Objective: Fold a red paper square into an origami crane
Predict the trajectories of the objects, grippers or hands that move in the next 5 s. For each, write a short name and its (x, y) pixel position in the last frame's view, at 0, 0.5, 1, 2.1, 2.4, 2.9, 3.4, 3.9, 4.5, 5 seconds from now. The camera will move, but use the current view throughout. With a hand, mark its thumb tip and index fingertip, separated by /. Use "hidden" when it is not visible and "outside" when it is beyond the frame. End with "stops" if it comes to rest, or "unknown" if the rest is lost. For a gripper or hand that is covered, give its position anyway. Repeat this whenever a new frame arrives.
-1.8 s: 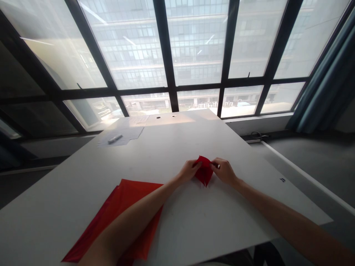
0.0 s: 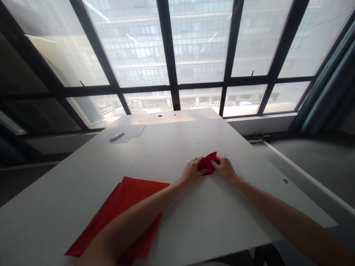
folded red origami paper: (207, 164) (208, 163) (209, 166) (206, 171) (209, 167) (210, 168) (209, 166) stops
left hand: (206, 170)/(205, 157) (204, 169)/(206, 158) (203, 166)/(205, 161) (205, 166)/(209, 163) (210, 176)/(211, 165) (210, 176)/(212, 164) (203, 169)/(208, 163) (203, 169)/(208, 163) (199, 167)/(203, 159) (211, 179)/(209, 165)
right hand: (211, 161)/(212, 164) (213, 162)/(217, 152) (212, 165)/(213, 149) (211, 167)/(209, 153) (215, 163)/(214, 156) (210, 170)/(208, 159) (214, 166)/(214, 156) (212, 163)/(209, 152) (211, 170)/(211, 159) (213, 168)/(212, 159)

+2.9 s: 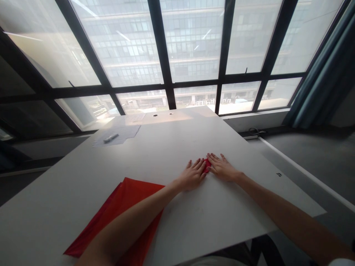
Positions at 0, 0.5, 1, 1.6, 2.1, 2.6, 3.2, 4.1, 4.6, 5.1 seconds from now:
folded red origami paper: (207, 166) (206, 164) (205, 165) (204, 162) (206, 162) (207, 162) (207, 163) (205, 163) (201, 160) (195, 155)
left hand: (207, 174)/(208, 162) (200, 167)/(205, 161) (200, 167)/(205, 160) (196, 165)/(200, 157) (208, 176)/(206, 162) (209, 177)/(207, 162) (205, 167)/(207, 159) (203, 168)/(207, 164) (198, 159)/(194, 149) (197, 156)/(196, 154)
right hand: (207, 168)/(205, 157) (211, 163)/(210, 153) (208, 161)/(205, 150) (208, 167)/(207, 157) (210, 166)/(208, 157) (213, 159)/(209, 149) (210, 162)/(209, 160) (205, 166)/(206, 160) (206, 158)/(204, 153) (198, 159)/(199, 159)

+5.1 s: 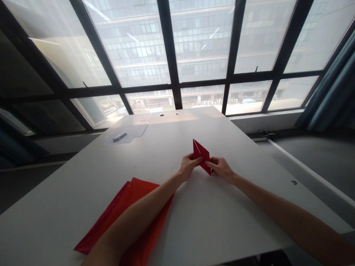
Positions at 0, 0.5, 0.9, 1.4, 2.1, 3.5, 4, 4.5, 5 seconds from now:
folded red origami paper: (202, 157) (197, 154) (191, 151) (197, 155) (208, 159) (205, 161) (198, 155) (203, 163) (211, 173)
left hand: (204, 157)/(203, 155) (200, 155)/(199, 154) (194, 150)/(192, 150) (201, 155)/(199, 153) (205, 157)/(203, 158) (207, 160)/(207, 158) (200, 154)/(199, 152) (193, 150)/(194, 150) (193, 149)/(196, 151)
right hand: (206, 161)/(206, 161) (203, 167)/(204, 168) (206, 169)/(208, 173) (204, 166)/(204, 168) (211, 158)/(211, 158) (207, 161)/(207, 161) (204, 169)/(204, 171) (213, 174)/(213, 175) (210, 168)/(209, 169)

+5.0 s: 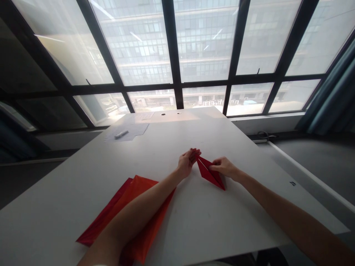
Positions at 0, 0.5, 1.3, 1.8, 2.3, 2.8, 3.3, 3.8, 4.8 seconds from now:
folded red origami paper: (210, 172) (208, 162) (208, 162) (209, 160) (208, 163) (209, 169) (209, 168) (208, 168) (211, 161)
left hand: (193, 148)/(196, 150) (207, 159)/(208, 158) (208, 160)/(207, 156) (210, 162)/(204, 151) (206, 165)/(207, 155) (207, 166)/(207, 161) (207, 167)/(209, 169) (207, 168)/(211, 161) (205, 164)/(209, 157)
right hand: (209, 167)/(209, 168) (209, 159)/(208, 159) (210, 159)/(210, 160) (211, 158)/(211, 159) (216, 159)/(218, 148) (214, 162)/(212, 161) (214, 165)/(214, 168) (212, 167)/(208, 162) (218, 160)/(222, 152)

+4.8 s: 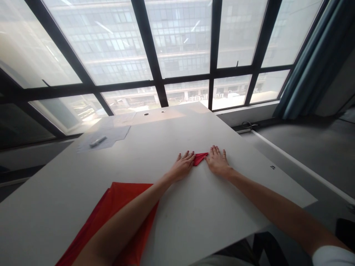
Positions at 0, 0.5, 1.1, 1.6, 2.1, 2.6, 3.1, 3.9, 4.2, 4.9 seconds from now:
folded red origami paper: (200, 158) (197, 160) (198, 161) (198, 160) (197, 161) (197, 161) (195, 159) (194, 158) (195, 157) (192, 161)
left hand: (193, 162)/(197, 154) (193, 163)/(197, 155) (195, 163)/(200, 157) (198, 164)/(197, 162) (194, 162)/(197, 155) (194, 162)/(199, 160) (195, 161)/(198, 156) (193, 160)/(195, 152) (192, 159)/(195, 153) (189, 162)/(192, 156)
right hand: (206, 156)/(210, 148) (199, 163)/(200, 153) (204, 160)/(199, 159) (204, 160)/(202, 161) (204, 157)/(203, 157) (200, 160)/(197, 156) (192, 163)/(194, 152) (192, 160)/(195, 150) (194, 160)/(197, 149) (195, 167)/(194, 156)

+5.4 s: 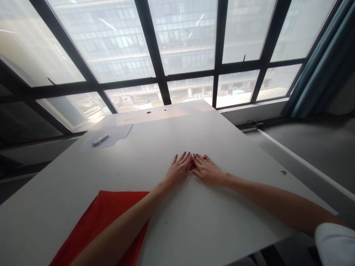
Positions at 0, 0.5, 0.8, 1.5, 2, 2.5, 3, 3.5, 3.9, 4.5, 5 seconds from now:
left hand: (190, 166)/(194, 157) (195, 171)/(195, 158) (192, 167)/(190, 156) (193, 168)/(193, 156) (194, 168)/(197, 160) (194, 168)/(196, 159) (194, 168)/(197, 160) (193, 165)/(196, 162) (193, 159)/(198, 162) stops
right hand: (191, 172)/(191, 158) (199, 166)/(200, 154) (198, 169)/(196, 157) (200, 166)/(197, 155) (201, 163)/(197, 158) (201, 163)/(197, 161) (200, 164)/(196, 162) (198, 161)/(196, 162) (198, 156)/(195, 156) stops

